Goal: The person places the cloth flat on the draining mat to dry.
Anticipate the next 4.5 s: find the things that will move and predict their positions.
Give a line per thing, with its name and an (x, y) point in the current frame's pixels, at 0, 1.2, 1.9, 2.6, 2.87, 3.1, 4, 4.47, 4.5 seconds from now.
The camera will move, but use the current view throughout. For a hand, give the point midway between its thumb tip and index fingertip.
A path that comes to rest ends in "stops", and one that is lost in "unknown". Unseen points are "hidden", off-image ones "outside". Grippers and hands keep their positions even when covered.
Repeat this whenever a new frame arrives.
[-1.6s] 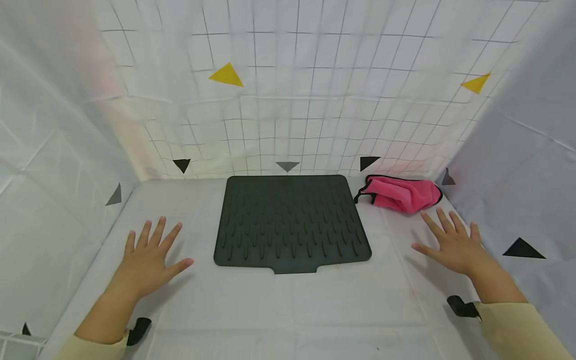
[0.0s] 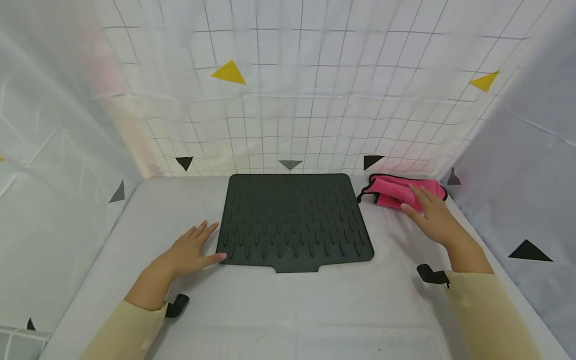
pink cloth with black trim: (404, 193) (404, 192) (404, 193) (405, 197) (404, 199) (401, 201) (372, 193) (348, 176) (346, 176)
right hand: (415, 197) (404, 191) (403, 192) (401, 189) (401, 184) (398, 179) (383, 150) (358, 133) (356, 132)

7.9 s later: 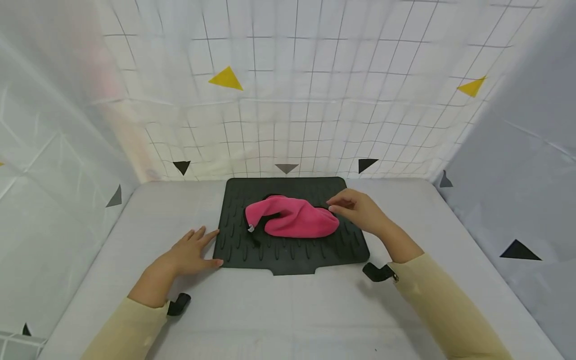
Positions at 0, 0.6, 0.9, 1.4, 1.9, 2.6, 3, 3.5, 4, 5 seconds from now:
left hand: (225, 246) (236, 232) (245, 221) (256, 214) (256, 206) (245, 211) (246, 210) (251, 220) (251, 224) (243, 219)
right hand: (337, 208) (346, 218) (345, 222) (340, 225) (339, 216) (336, 184) (343, 187) (331, 203) (344, 203) (351, 202)

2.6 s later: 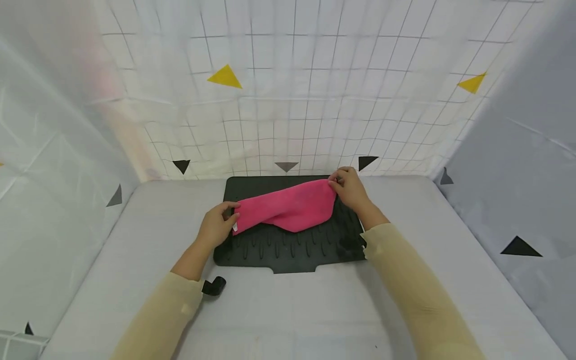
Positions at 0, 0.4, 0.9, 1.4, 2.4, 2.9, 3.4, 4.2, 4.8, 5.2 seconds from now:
pink cloth with black trim: (288, 207) (286, 206) (286, 206) (291, 213) (292, 226) (292, 226) (293, 224) (294, 230) (294, 222) (292, 216)
left hand: (245, 209) (246, 209) (251, 219) (251, 222) (243, 217) (255, 210) (253, 216) (256, 223) (261, 203) (258, 189)
right hand: (336, 182) (343, 185) (331, 201) (344, 201) (352, 200) (340, 193) (347, 195) (349, 211) (345, 195) (338, 176)

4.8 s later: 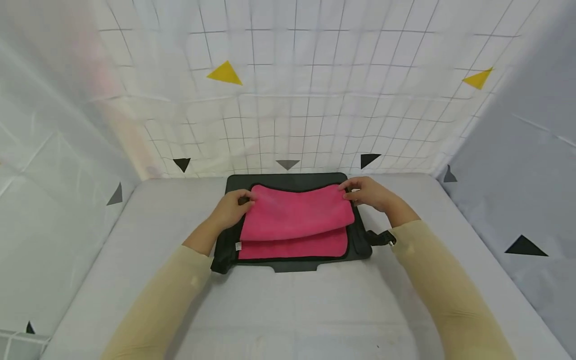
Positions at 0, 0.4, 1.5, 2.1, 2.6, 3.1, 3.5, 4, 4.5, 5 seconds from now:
left hand: (261, 202) (258, 188) (254, 191) (251, 211) (247, 224) (246, 236) (250, 242) (253, 242) (254, 248) (252, 249)
right hand: (346, 193) (340, 174) (335, 183) (342, 200) (347, 212) (351, 223) (349, 228) (344, 231) (352, 238) (350, 245)

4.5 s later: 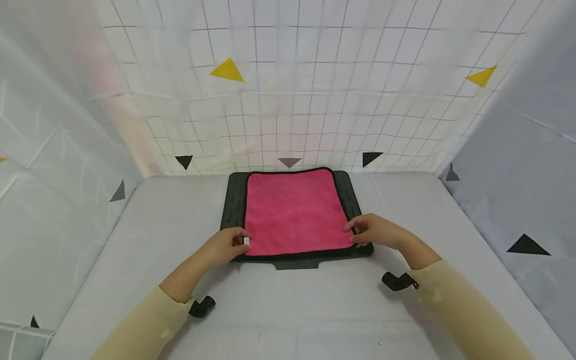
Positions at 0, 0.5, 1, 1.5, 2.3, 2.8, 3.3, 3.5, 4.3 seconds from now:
left hand: (256, 246) (253, 246) (257, 234) (285, 233) unknown
right hand: (353, 236) (351, 243) (344, 228) (307, 227) (344, 234) (343, 215) (326, 190) (324, 190) (328, 186)

